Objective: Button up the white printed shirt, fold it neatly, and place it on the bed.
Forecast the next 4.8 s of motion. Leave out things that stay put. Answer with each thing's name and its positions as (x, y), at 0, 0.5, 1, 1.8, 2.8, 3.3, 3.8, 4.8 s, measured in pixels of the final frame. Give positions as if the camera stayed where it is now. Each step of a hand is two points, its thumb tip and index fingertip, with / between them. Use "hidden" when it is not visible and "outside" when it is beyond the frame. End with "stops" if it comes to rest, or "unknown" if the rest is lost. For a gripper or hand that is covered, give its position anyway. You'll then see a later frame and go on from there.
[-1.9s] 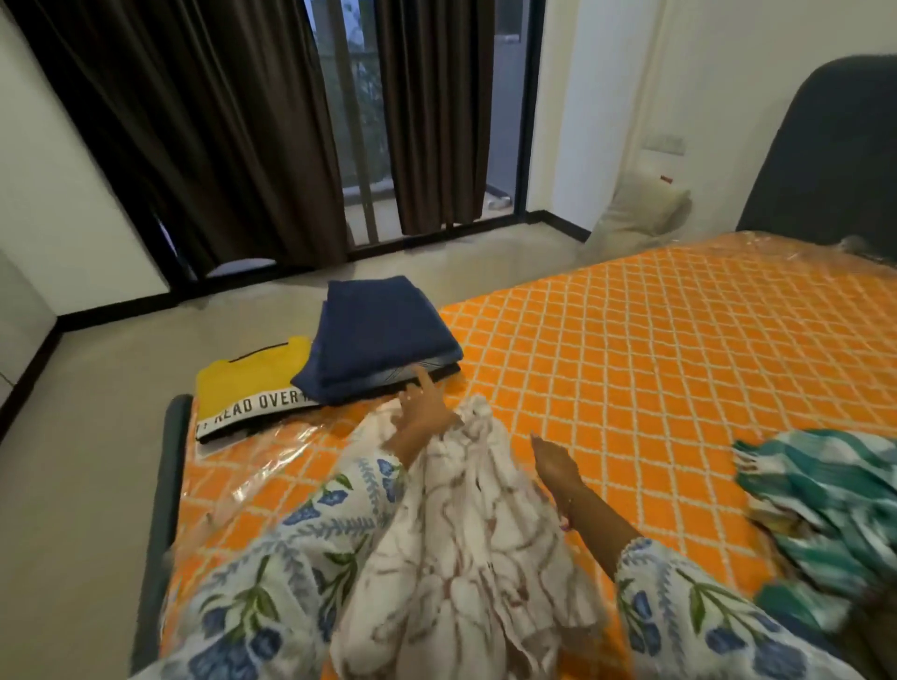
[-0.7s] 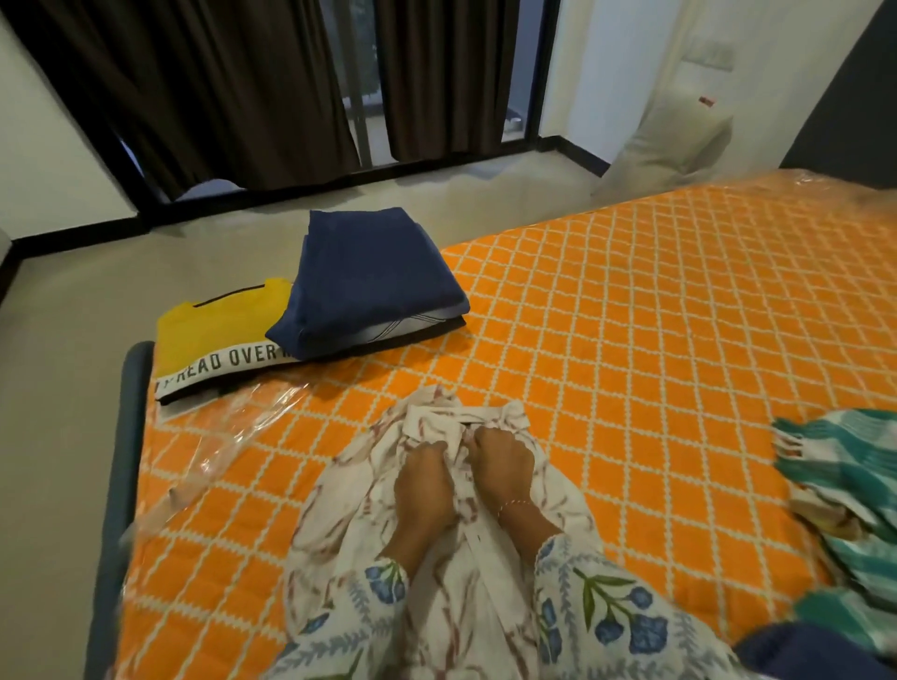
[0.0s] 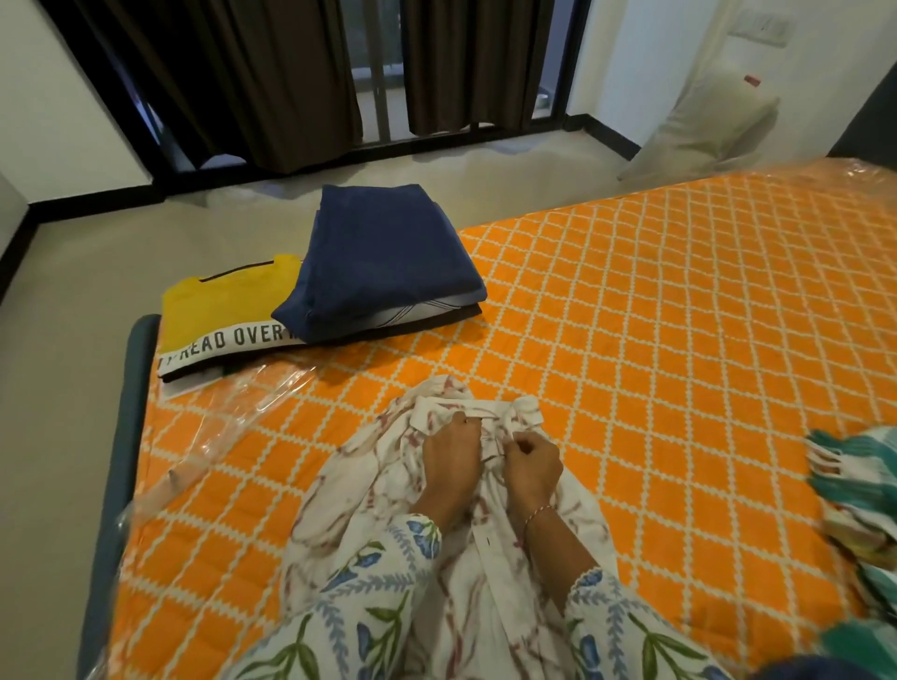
white printed shirt: (462, 540) (465, 538) (448, 561) (458, 575) (468, 566) (466, 569) (462, 570) (458, 555)
left hand: (466, 435)/(472, 432) (457, 423)/(475, 430) (462, 447)/(474, 440) (470, 450)/(481, 453) (474, 502)/(468, 495) (462, 501)/(468, 505) (474, 477)/(477, 470) (478, 427)/(479, 433)
right hand: (513, 441)/(507, 451) (515, 431)/(511, 440) (485, 439)/(483, 438) (494, 460)/(483, 465) (480, 495)/(476, 493) (488, 492)/(482, 493) (489, 489)/(498, 505) (486, 434)/(486, 443)

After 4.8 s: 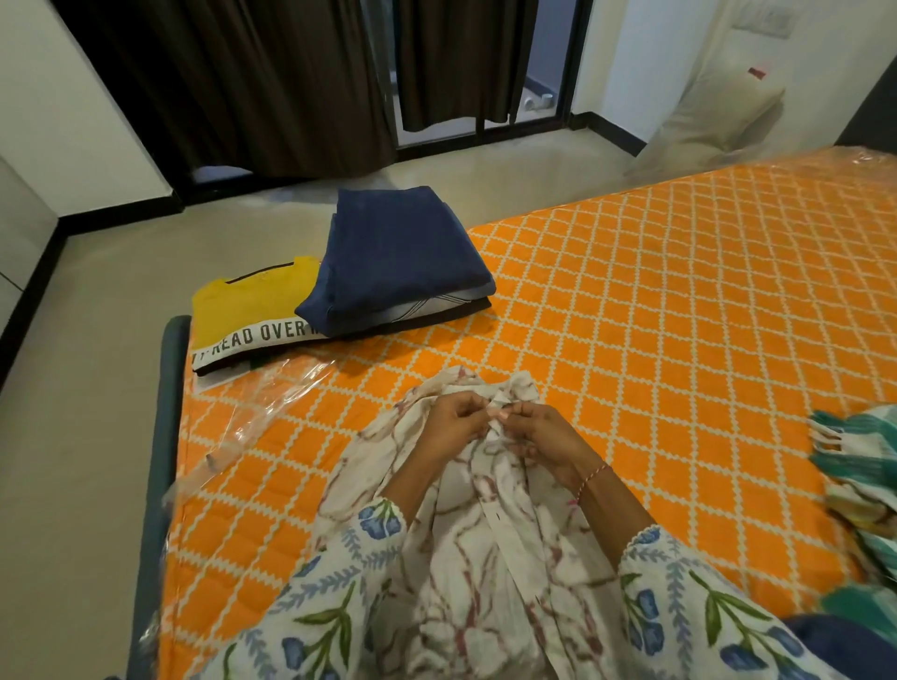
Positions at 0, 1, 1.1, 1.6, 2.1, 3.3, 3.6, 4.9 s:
left hand: (489, 409)/(491, 414) (473, 462)/(485, 463) (469, 458)/(482, 460) (494, 459)/(486, 462) (489, 451)/(495, 454) (490, 454)/(497, 460) (491, 451)/(495, 460) (486, 426)/(487, 435)
right hand: (497, 415)/(497, 424) (509, 438)/(498, 438) (520, 439)/(508, 433) (512, 460)/(518, 471) (505, 451)/(511, 464) (501, 452)/(498, 460) (504, 451)/(501, 461) (491, 428)/(493, 433)

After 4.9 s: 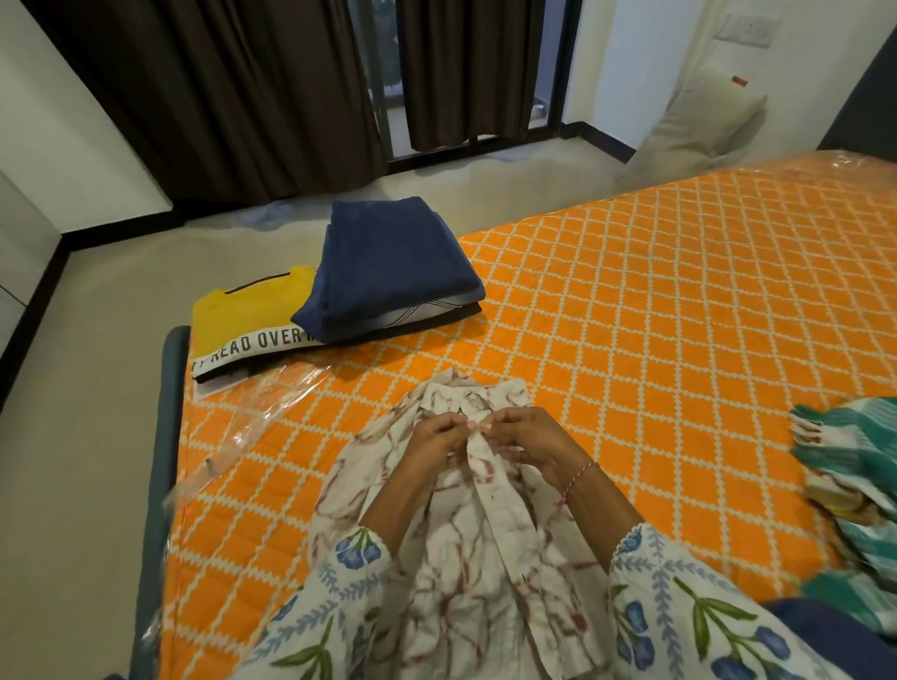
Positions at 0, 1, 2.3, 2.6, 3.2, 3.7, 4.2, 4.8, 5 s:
white printed shirt: (468, 524) (486, 547) (485, 578) (486, 580) (490, 572) (484, 572) (486, 570) (480, 567) (474, 559)
left hand: (475, 425)/(475, 433) (480, 494)/(500, 493) (488, 500)/(497, 505) (488, 509)/(497, 513) (489, 490)/(497, 496) (496, 498)/(505, 500) (496, 497)/(508, 504) (495, 489)/(496, 484) (494, 503)/(482, 482)
right hand: (479, 426)/(481, 430) (495, 498)/(509, 494) (507, 506)/(522, 536) (502, 504)/(519, 533) (515, 500)/(510, 527) (518, 494)/(511, 517) (509, 498)/(509, 510) (504, 492)/(505, 493) (502, 469)/(502, 472)

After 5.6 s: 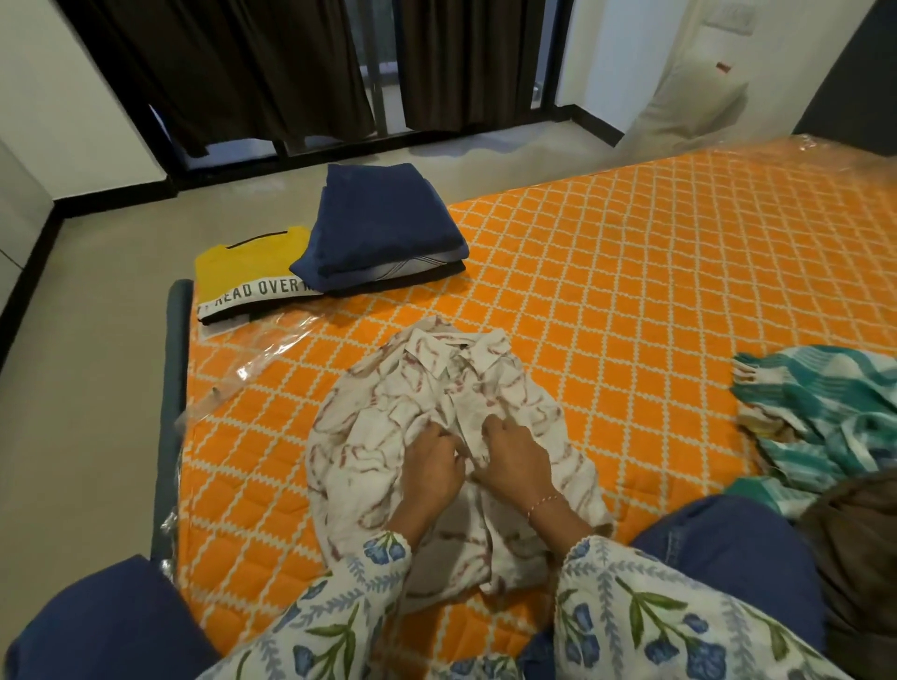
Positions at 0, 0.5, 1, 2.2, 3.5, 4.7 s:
left hand: (459, 450)/(465, 449) (477, 452)/(479, 452) (490, 459)/(488, 462) (475, 454)/(487, 455) (471, 460)/(483, 459) (473, 445)/(471, 438)
right hand: (471, 466)/(485, 433) (508, 454)/(515, 471) (520, 461)/(524, 470) (487, 448)/(495, 474) (490, 457)/(485, 470) (491, 450)/(490, 449)

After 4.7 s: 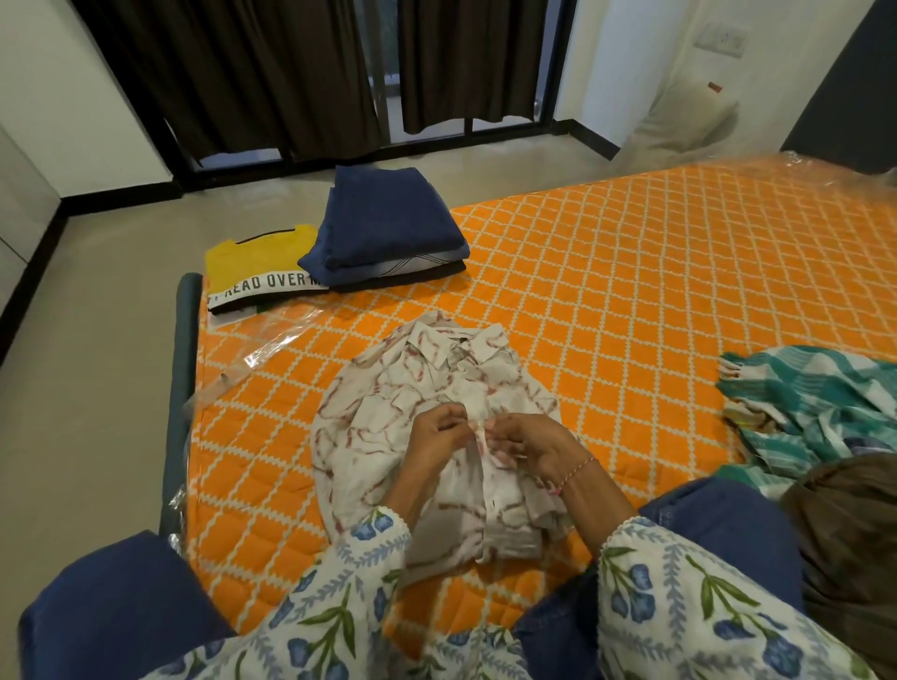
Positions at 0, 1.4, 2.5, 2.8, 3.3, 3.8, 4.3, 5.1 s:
white printed shirt: (446, 442) (450, 425) stops
left hand: (472, 428)/(470, 420) (470, 448)/(476, 452) (477, 438)/(489, 441) (471, 440)/(483, 437) (473, 433)/(484, 432) (470, 430)/(479, 427) (479, 436)/(487, 437) (486, 445)/(487, 428)
right hand: (489, 432)/(488, 430) (508, 451)/(502, 457) (491, 432)/(500, 431) (493, 434)/(505, 432) (499, 431)/(504, 429) (494, 431)/(500, 418) (493, 441)/(496, 419) (496, 443)/(517, 431)

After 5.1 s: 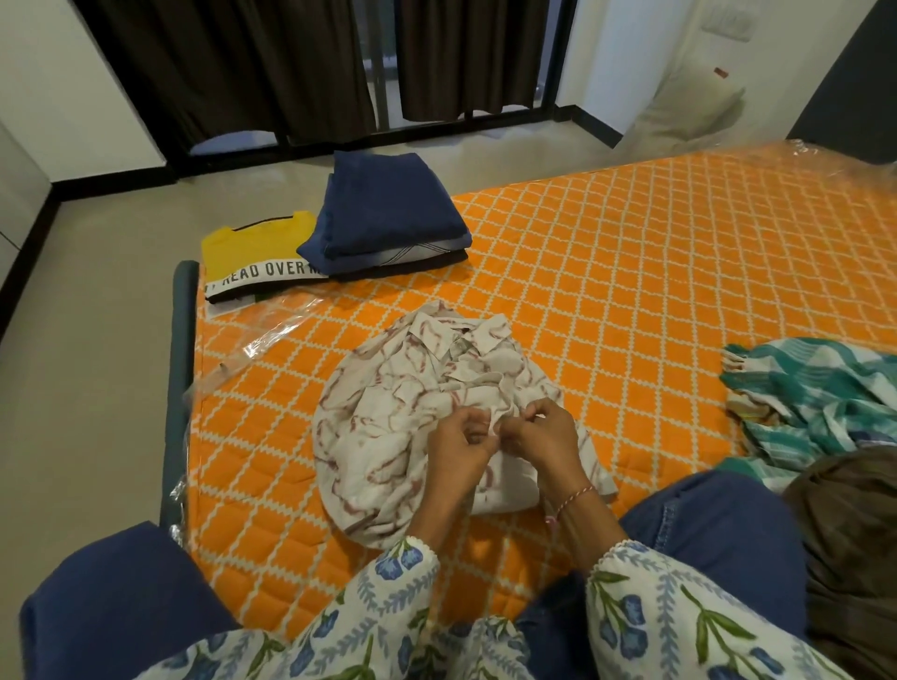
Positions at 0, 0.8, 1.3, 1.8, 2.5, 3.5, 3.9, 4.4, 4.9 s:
white printed shirt: (448, 414) (444, 415) (445, 414) (449, 411) (439, 403) (454, 394) (458, 400) (449, 385) (453, 351)
left hand: (490, 437)/(491, 420) (489, 442)/(492, 452) (490, 428)/(482, 444) (479, 446)/(478, 448) (447, 427)/(429, 428) (450, 402)/(448, 404) (443, 431)/(447, 428) (442, 356)/(446, 369) (445, 246)/(454, 245)
right hand: (501, 435)/(522, 424) (496, 439)/(518, 424) (489, 441)/(508, 425) (493, 437)/(512, 423) (494, 364)/(501, 357) (478, 438)/(480, 435) (492, 441)/(494, 451) (499, 362)/(501, 373) (508, 260)/(501, 257)

